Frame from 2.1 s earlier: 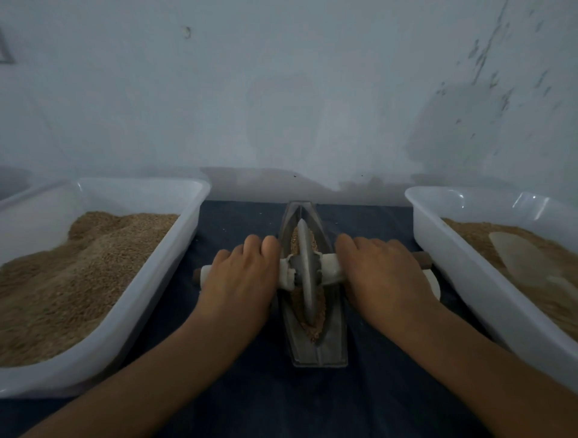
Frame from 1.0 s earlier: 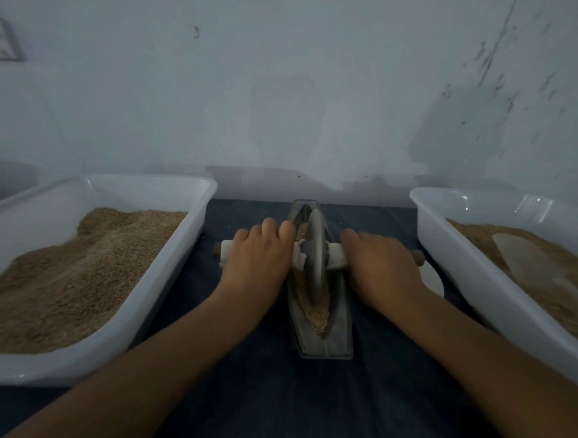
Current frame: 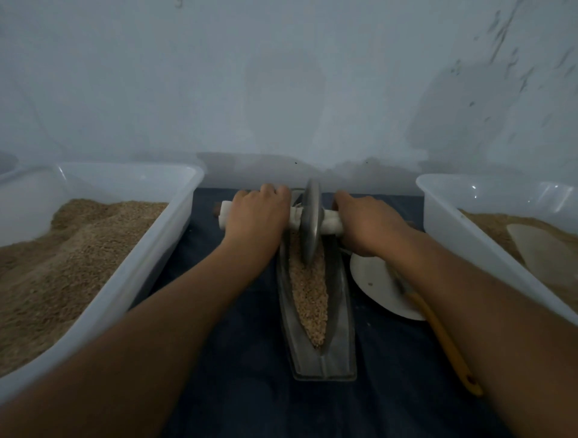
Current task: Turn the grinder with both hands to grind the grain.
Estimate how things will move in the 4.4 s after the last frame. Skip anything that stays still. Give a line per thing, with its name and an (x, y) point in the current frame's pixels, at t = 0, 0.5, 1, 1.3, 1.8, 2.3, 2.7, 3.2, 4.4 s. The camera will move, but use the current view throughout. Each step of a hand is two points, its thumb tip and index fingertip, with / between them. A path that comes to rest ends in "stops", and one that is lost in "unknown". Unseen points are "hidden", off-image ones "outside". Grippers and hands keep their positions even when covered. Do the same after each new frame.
metal grinding wheel with handles: (312, 220) (313, 240) (317, 268) (313, 245) (307, 216) (313, 247) (325, 265) (312, 223) (314, 246)
left hand: (272, 207)/(277, 197) (273, 241)/(279, 218) (275, 284)/(278, 249) (272, 243)/(277, 224) (268, 216)/(272, 198) (268, 250)/(276, 227) (271, 258)/(272, 233) (259, 221)/(263, 211) (262, 240)/(263, 232)
right hand: (339, 237)/(340, 210) (349, 244)/(349, 228) (361, 286)/(366, 269) (346, 248)/(349, 229) (337, 222)/(338, 200) (357, 259)/(360, 248) (354, 281)/(359, 260) (339, 238)/(337, 215) (354, 253)/(357, 237)

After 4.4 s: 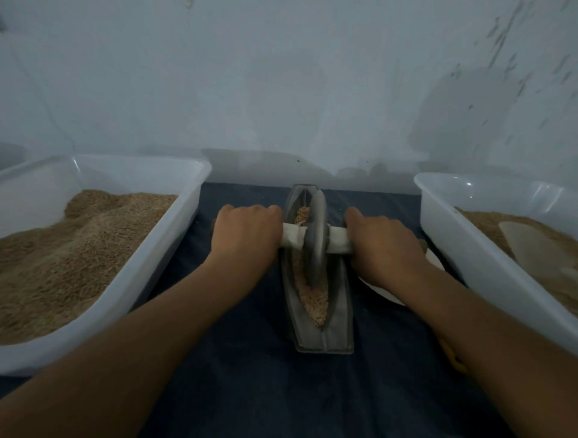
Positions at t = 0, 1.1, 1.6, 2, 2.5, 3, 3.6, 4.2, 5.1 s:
metal grinding wheel with handles: (316, 238) (318, 249) (314, 231) (310, 217) (313, 245) (315, 239) (306, 215) (320, 256) (311, 214)
left hand: (266, 231)/(268, 223) (264, 249)/(269, 227) (263, 225)/(269, 218) (268, 213)/(271, 205) (269, 248)/(270, 230) (273, 232)/(274, 223) (265, 213)/(268, 205) (268, 253)/(269, 232) (267, 207)/(271, 203)
right hand: (353, 245)/(357, 229) (359, 257)/(359, 243) (349, 241)/(343, 218) (338, 228)/(330, 196) (351, 251)/(350, 238) (344, 243)/(345, 225) (339, 221)/(339, 203) (369, 278)/(372, 261) (340, 226)/(335, 200)

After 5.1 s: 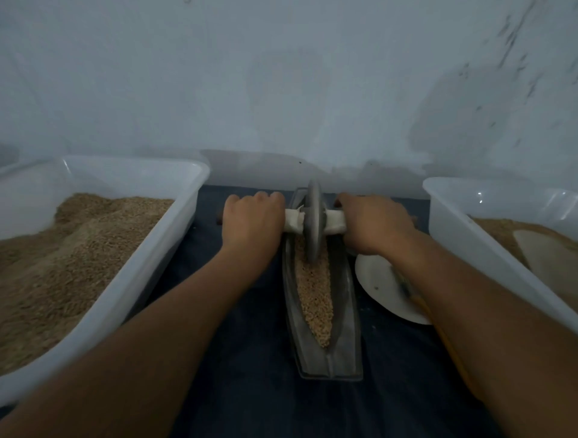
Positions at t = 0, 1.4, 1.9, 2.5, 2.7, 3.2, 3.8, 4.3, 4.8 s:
metal grinding wheel with handles: (314, 221) (315, 218) (317, 242) (324, 254) (320, 236) (319, 222) (324, 263) (318, 233) (320, 224)
left hand: (268, 214)/(272, 210) (269, 215)/(273, 206) (264, 240)/(271, 224) (270, 242)/(275, 238) (271, 224)/(276, 225) (273, 209)/(279, 209) (266, 261)/(273, 239) (268, 227)/(274, 221) (271, 217)/(277, 208)
right hand: (344, 234)/(340, 206) (343, 233)/(336, 204) (352, 252)/(360, 240) (356, 264)/(361, 246) (350, 244)/(350, 226) (345, 237)/(344, 220) (363, 272)/(370, 265) (349, 243)/(343, 212) (348, 241)/(347, 223)

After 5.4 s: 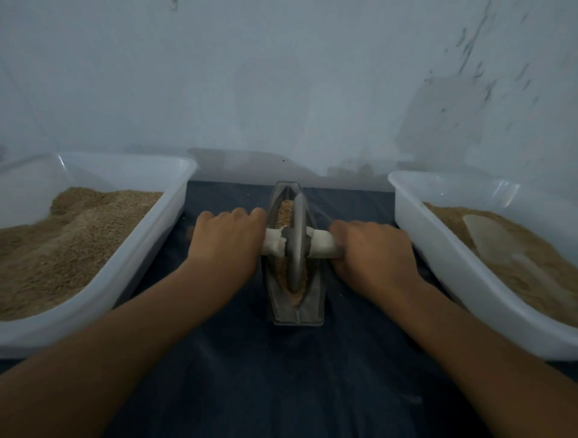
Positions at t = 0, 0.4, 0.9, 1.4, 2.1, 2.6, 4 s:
metal grinding wheel with handles: (297, 243) (296, 225) (296, 213) (298, 239) (295, 214) (295, 221) (293, 215)
left hand: (249, 238)/(254, 225) (253, 218)/(256, 212) (256, 207)/(259, 200) (249, 235)/(255, 219) (254, 205)/(257, 202) (249, 213)/(256, 207) (249, 209)/(254, 200)
right hand: (331, 250)/(337, 241) (323, 233)/(322, 215) (323, 225)/(322, 212) (332, 249)/(339, 240) (323, 225)/(318, 211) (325, 232)/(326, 219) (323, 224)/(320, 210)

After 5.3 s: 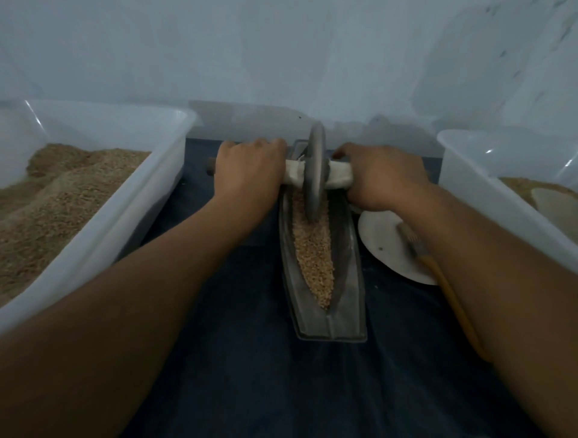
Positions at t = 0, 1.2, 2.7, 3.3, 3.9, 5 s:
metal grinding wheel with handles: (316, 173) (320, 200) (324, 209) (319, 174) (323, 202) (317, 173)
left hand: (267, 160)/(272, 158) (260, 189)/(269, 181) (260, 201)/(270, 191) (267, 157)/(271, 156) (263, 191)/(271, 184) (267, 159)/(272, 159)
right hand: (343, 190)/(333, 152) (360, 209)/(365, 196) (361, 217)/(368, 203) (343, 191)/(337, 148) (356, 214)/(357, 196) (343, 189)/(335, 140)

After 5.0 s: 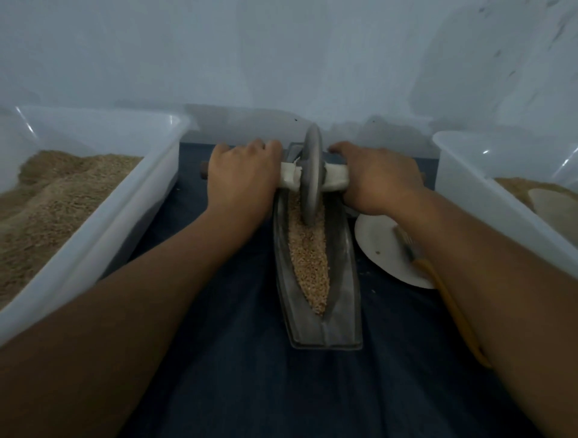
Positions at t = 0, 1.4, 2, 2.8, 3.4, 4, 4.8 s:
metal grinding wheel with handles: (312, 176) (313, 188) (316, 193) (316, 206) (314, 185) (319, 216) (312, 180)
left hand: (261, 163)/(266, 163) (263, 174)/(266, 169) (260, 181)/(267, 173) (260, 196)/(265, 188) (263, 170)/(267, 167) (256, 213)/(264, 193) (263, 167)/(265, 164)
right hand: (339, 192)/(330, 143) (346, 200)/(336, 161) (347, 205)/(343, 176) (352, 214)/(355, 197) (345, 196)/(339, 165) (362, 225)/(364, 216) (341, 193)/(333, 149)

